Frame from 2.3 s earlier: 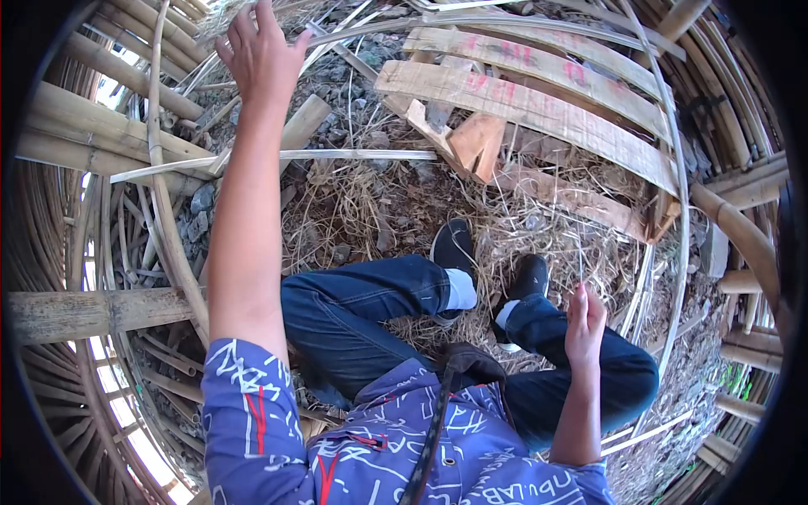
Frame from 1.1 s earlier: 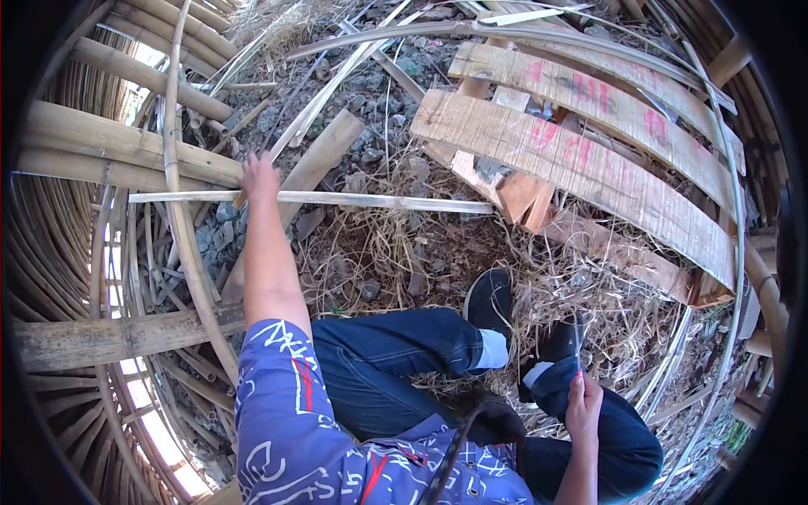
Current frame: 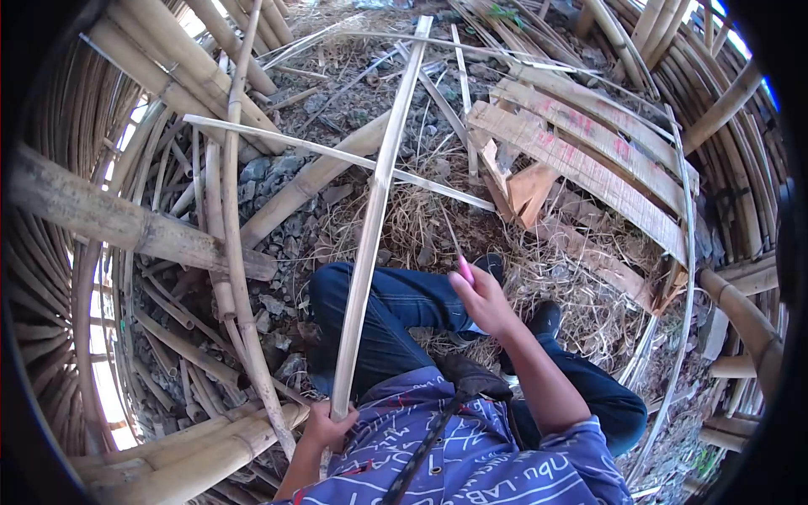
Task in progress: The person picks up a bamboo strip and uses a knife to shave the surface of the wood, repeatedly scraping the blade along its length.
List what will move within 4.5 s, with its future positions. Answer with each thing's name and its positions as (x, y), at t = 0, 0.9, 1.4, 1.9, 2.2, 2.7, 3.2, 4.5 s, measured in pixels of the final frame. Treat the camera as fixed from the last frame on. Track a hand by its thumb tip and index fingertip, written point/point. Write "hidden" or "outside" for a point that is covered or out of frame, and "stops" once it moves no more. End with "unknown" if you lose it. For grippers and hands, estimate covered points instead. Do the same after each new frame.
wide split bamboo strip: (380, 189) (301, 216) (581, 301) (575, 300) (578, 304) (565, 316) (543, 349) (539, 287)
knife with pink handle: (460, 255) (366, 229) (589, 303) (556, 304) (561, 305) (498, 323) (509, 319) (492, 320)
left hand: (356, 412)/(351, 408) (339, 450)/(332, 443) (367, 407)/(376, 385) (420, 362)/(391, 359) (426, 351)/(395, 351) (467, 346)/(456, 333) (441, 362)/(429, 353) (488, 333)/(496, 321)
right hand: (451, 272)/(457, 284) (329, 278)/(346, 268) (549, 301)/(560, 317) (553, 307)/(538, 324) (564, 307)/(552, 329) (503, 336)/(507, 349) (508, 333)/(513, 343) (494, 333)/(517, 343)

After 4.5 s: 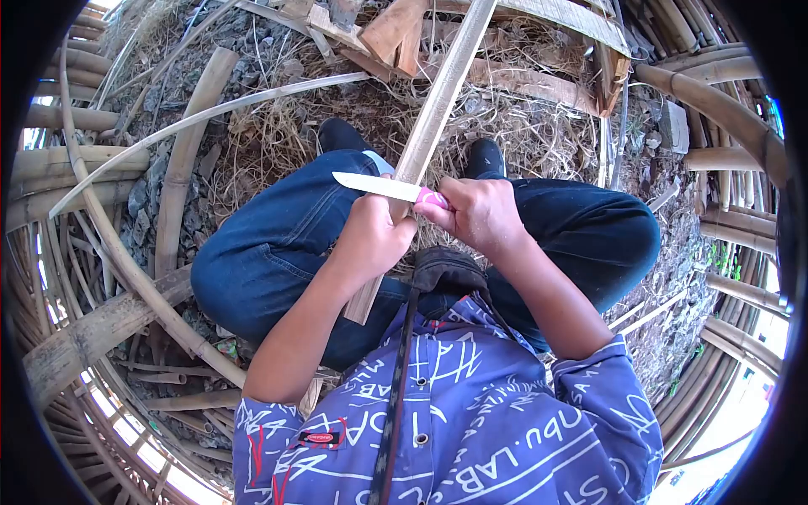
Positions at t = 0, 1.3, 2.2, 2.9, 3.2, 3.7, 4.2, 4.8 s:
wide split bamboo strip: (433, 116) (423, 122) (411, 110) (420, 88) (421, 93) (410, 98) stops
knife with pink handle: (407, 192) (432, 141) (473, 61) (388, 131) (408, 134) (517, 47) (441, 39) (423, 115)
left hand: (411, 210)/(413, 190) (420, 228)/(409, 223) (379, 264)/(367, 256) (380, 193)/(378, 228) (386, 196)/(381, 236) (364, 200)/(362, 241) (379, 188)/(379, 225) (378, 204)/(381, 236)
right hand: (417, 207)/(455, 204) (441, 157)/(477, 157) (483, 77)/(505, 95) (401, 148)/(419, 154) (419, 144)/(450, 139) (522, 55)/(539, 71) (450, 50)/(472, 63) (435, 115)/(482, 147)

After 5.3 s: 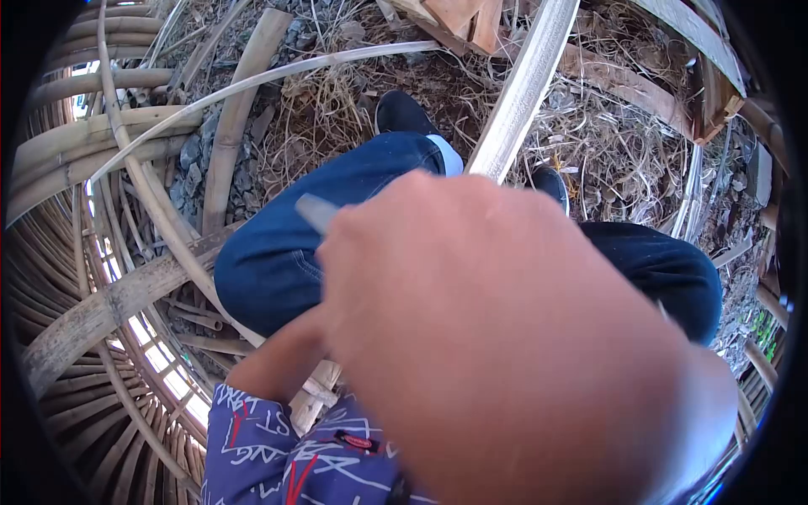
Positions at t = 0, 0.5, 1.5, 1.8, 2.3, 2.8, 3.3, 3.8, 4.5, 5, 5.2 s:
wide split bamboo strip: (520, 101) (471, 157) (504, 137) (513, 119) (525, 88) (540, 61) (534, 58) (532, 51) (549, 30) (547, 33) (540, 40)
knife with pink handle: (318, 215) (403, 166) (535, 107) (579, 38) (543, 31) (586, 11) (554, 19) (536, 1) outside (506, 44) (559, 1)
left hand: (436, 269)/(433, 296) (426, 249)/(418, 293) (451, 254)/(446, 268) (447, 250)/(451, 251) (443, 245)/(445, 253) (440, 246)/(443, 246) (443, 239)/(443, 235) (439, 231)/(439, 229) (428, 238)/(426, 243) (433, 232)/(433, 243) (428, 231)/(424, 238)
right hand: (409, 285)/(460, 273) (559, 82)/(565, 88) (544, 124)/(562, 117) (582, 71)/(593, 81) (555, 59)/(580, 87) (589, 35)/(605, 70) (561, 45)/(576, 67) (551, 15)/(583, 50) outside/(635, 23) (535, 41)/(562, 65) (579, 1)/(601, 36)

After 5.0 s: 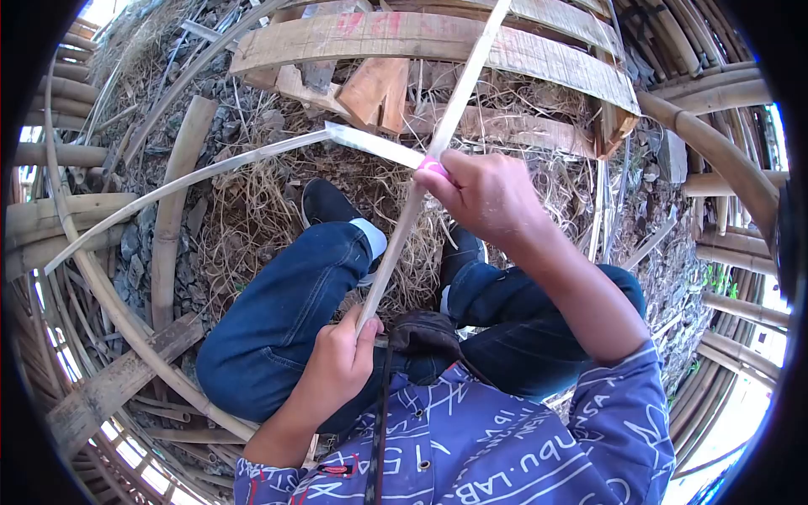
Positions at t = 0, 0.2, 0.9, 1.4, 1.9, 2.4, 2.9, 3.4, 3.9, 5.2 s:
wide split bamboo strip: (444, 133) (439, 139) (448, 121) (448, 173) (447, 184) (451, 154) (448, 155) (435, 179) (431, 181) (418, 197)
knife with pink handle: (410, 158) (455, 98) (485, 93) (425, 245) (460, 190) (467, 184) (380, 297) (397, 275) (476, 184) (441, 189)
left hand: (373, 318)/(375, 326) (369, 318)/(367, 322) (368, 317)/(370, 320) (394, 349)/(401, 336) (363, 427)/(377, 394) (390, 354)/(396, 365) (385, 331)/(393, 351) (383, 330)/(378, 354) (372, 336)/(382, 361) (350, 348)/(357, 378)
right hand: (433, 154)/(457, 163) (472, 100)/(492, 119) (489, 112)/(504, 138) (382, 265)/(396, 265) (392, 204)/(400, 210) (457, 204)/(437, 234) (397, 316)/(416, 320) (404, 295)/(446, 290) (483, 206)/(499, 227) (446, 214)/(450, 231)

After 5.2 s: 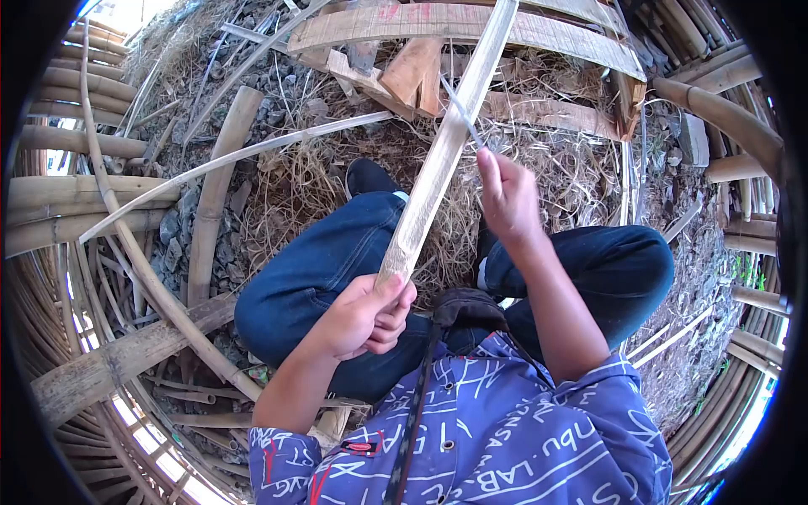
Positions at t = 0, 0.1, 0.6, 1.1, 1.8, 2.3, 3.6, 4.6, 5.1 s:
wide split bamboo strip: (456, 129) (450, 125) (448, 135) (454, 125) (465, 87) (455, 74) (431, 108) (402, 124) (395, 132)
knife with pink handle: (475, 134) (448, 158) (417, 201) (499, 119) (475, 107) (473, 94) (466, 133) (450, 127) (423, 139)
left hand: (395, 268)/(400, 303) (394, 263)/(401, 299) (404, 267)/(407, 292) (405, 268)/(406, 294) (399, 269)/(393, 304) (384, 257)/(377, 291) (370, 321)/(363, 354) (356, 329)/(349, 361) (355, 332)/(347, 363)
right hand: (480, 152)/(485, 174) (457, 174)/(468, 196) (426, 216)/(465, 221) (504, 129)/(523, 152) (475, 125)/(496, 140) (476, 101)/(500, 113) (452, 163)/(483, 168) (449, 143)/(479, 145) (436, 139)/(459, 139)

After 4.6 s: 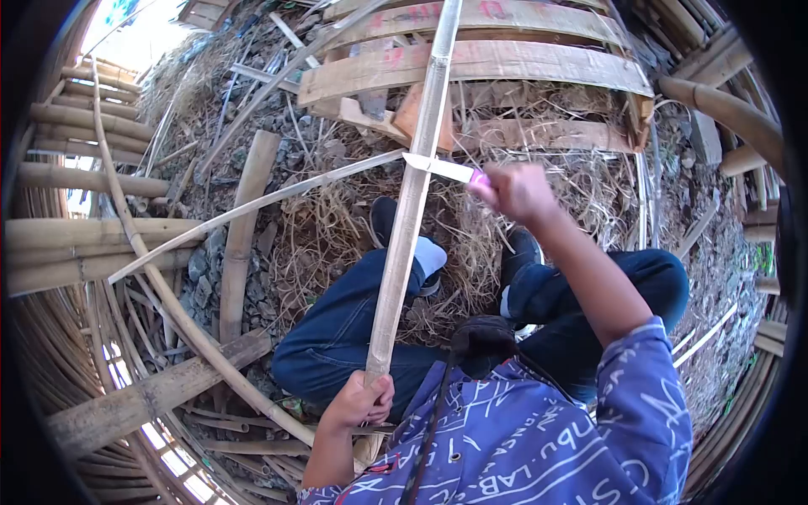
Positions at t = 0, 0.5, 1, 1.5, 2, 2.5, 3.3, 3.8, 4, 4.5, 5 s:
wide split bamboo strip: (417, 174) (411, 184) (406, 183) (414, 182) (409, 188) (407, 193) (392, 201) (393, 210) (392, 212) (383, 212) (368, 208)
knife with pink handle: (463, 174) (438, 187) (420, 208) (411, 200) (417, 222) (421, 228) (409, 211) (425, 193) (413, 200) (415, 186) (408, 176)
left hand: (386, 371)/(380, 399) (385, 375)/(379, 401) (377, 379)/(372, 403) (372, 393)/(369, 416) (350, 378)/(368, 401) (372, 388)/(373, 405) (371, 393)/(370, 411) (373, 399)/(373, 415) (372, 395)/(372, 412) (366, 399)/(369, 416) (361, 399)/(366, 415)
right hand: (464, 191)/(493, 188) (451, 188)/(473, 184) (443, 185)/(468, 179) (428, 195)/(461, 190) (426, 226)/(460, 222) (422, 239)/(456, 230) (415, 226)/(448, 220) (421, 212)/(457, 206) (413, 227)/(448, 219) (407, 207)/(441, 202) (409, 199)/(441, 188)

